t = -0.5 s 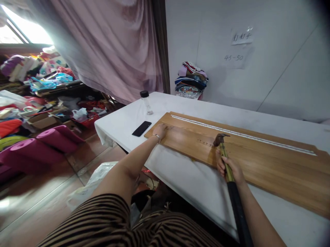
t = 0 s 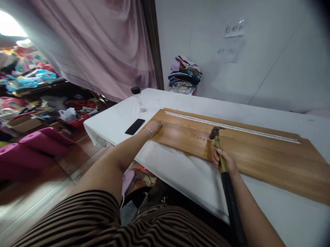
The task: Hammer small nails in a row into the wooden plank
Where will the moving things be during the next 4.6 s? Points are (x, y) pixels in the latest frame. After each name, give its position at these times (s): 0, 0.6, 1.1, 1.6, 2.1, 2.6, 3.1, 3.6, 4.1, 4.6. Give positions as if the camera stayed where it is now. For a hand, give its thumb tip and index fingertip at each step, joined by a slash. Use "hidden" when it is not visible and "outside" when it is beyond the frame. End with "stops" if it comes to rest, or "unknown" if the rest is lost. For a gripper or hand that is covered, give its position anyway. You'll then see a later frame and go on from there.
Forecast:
claw hammer with yellow and black handle: (224, 172) (223, 170) (223, 170) (234, 169) (235, 167) (232, 168) (231, 169) (229, 172) stops
small metal nail: hidden hidden hidden hidden (205, 135) (210, 139) (213, 138) hidden hidden hidden
left hand: (159, 126)/(160, 128) (161, 124)/(161, 125) (159, 126)/(158, 127) (159, 127)/(160, 126) (205, 136)/(207, 137) (209, 138)/(210, 139) (212, 138)/(212, 140) (191, 125)/(190, 123) stops
right hand: (216, 149)/(211, 145) (214, 148)/(210, 144) (215, 148)/(211, 144) (229, 146)/(223, 141) (233, 145)/(227, 141) (229, 145)/(224, 141) (226, 146)/(221, 141) (222, 148)/(216, 143) (223, 149)/(217, 143) (220, 149)/(214, 144)

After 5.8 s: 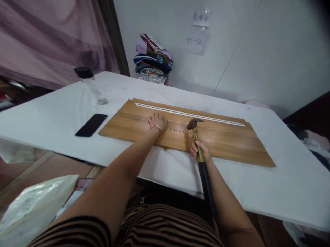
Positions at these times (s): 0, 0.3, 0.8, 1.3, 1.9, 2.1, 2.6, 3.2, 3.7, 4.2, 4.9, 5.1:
claw hammer with yellow and black handle: (201, 161) (202, 161) (200, 162) (197, 164) (198, 162) (203, 158) (211, 151) (212, 151) (212, 149) (211, 146) stops
right hand: (195, 141)/(190, 136) (196, 142)/(191, 137) (195, 142)/(190, 137) (191, 145)/(188, 139) (193, 140)/(191, 137) (195, 138)/(193, 137) (200, 139)/(201, 139) stops

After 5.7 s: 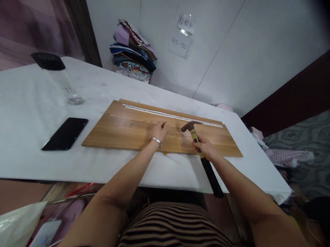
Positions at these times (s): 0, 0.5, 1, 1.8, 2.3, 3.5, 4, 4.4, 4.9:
claw hammer with yellow and black handle: (202, 155) (162, 157) (162, 153) (165, 154) stops
left hand: (167, 124)/(169, 125) (175, 124)/(175, 135) (183, 133)/(181, 135) (184, 135)/(182, 137) (186, 137)/(182, 138) stops
right hand: (194, 144)/(195, 142) (188, 151)/(183, 149) (208, 140)/(207, 138) stops

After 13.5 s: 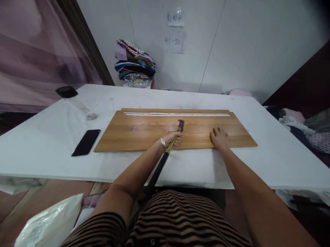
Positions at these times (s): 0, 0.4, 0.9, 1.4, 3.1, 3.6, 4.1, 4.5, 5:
claw hammer with yellow and black handle: (166, 153) (165, 152) (165, 153) (173, 148) (205, 188) (195, 159) (196, 156) (192, 156) (192, 157)
left hand: (184, 135)/(178, 135) (183, 135)/(178, 134) (183, 135)/(177, 135) (184, 127)/(181, 129) unknown
right hand: (212, 132)/(213, 129) (212, 132)/(213, 129) (212, 131)/(212, 129) (213, 130)/(211, 128) (189, 151)/(189, 149) (188, 150)/(191, 148) (190, 149)/(193, 147) (186, 148)/(189, 145) (185, 148)/(189, 146)

